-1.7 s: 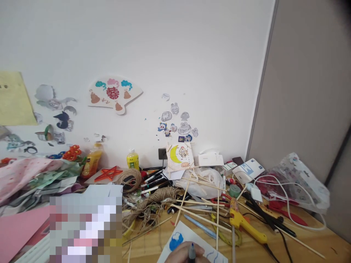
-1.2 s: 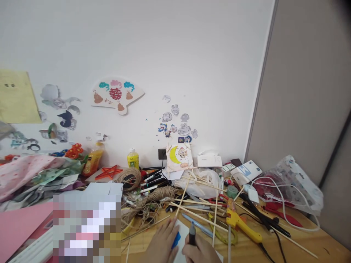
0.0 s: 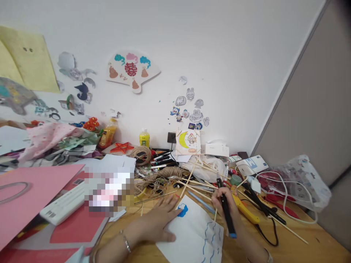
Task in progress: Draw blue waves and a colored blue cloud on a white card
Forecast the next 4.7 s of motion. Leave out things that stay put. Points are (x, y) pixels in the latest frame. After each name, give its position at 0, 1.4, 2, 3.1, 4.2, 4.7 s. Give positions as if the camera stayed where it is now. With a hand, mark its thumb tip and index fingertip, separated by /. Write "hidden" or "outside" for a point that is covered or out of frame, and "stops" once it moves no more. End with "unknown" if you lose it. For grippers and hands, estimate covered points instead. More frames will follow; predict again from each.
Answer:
black marker with blue end: (226, 208) (211, 225) (211, 227) (210, 225) (223, 207) (228, 210)
white card with blue cloud and waves: (194, 235) (203, 262) (202, 256) stops
left hand: (173, 242)/(184, 209) (185, 241)/(188, 212) stops
right hand: (214, 196)/(215, 197) (187, 223)/(190, 230) (187, 224)/(189, 231) (187, 223)/(189, 229) (202, 196)/(202, 203) (208, 192)/(205, 192)

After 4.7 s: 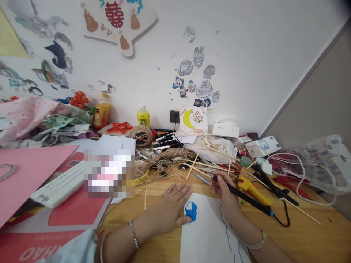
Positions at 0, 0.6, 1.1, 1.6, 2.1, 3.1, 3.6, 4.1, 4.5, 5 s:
black marker with blue end: (241, 195) (223, 197) (232, 196) (216, 202) (215, 206) stops
white card with blue cloud and waves: (212, 235) (205, 220) (215, 231) (210, 233) (211, 236) stops
left hand: (190, 221)/(194, 192) (188, 216)/(189, 189) (185, 225)/(186, 197) stops
right hand: (217, 176)/(214, 176) (206, 181)/(203, 178) (204, 183)/(201, 178) (190, 204)/(195, 212) (190, 206)/(192, 213) stops

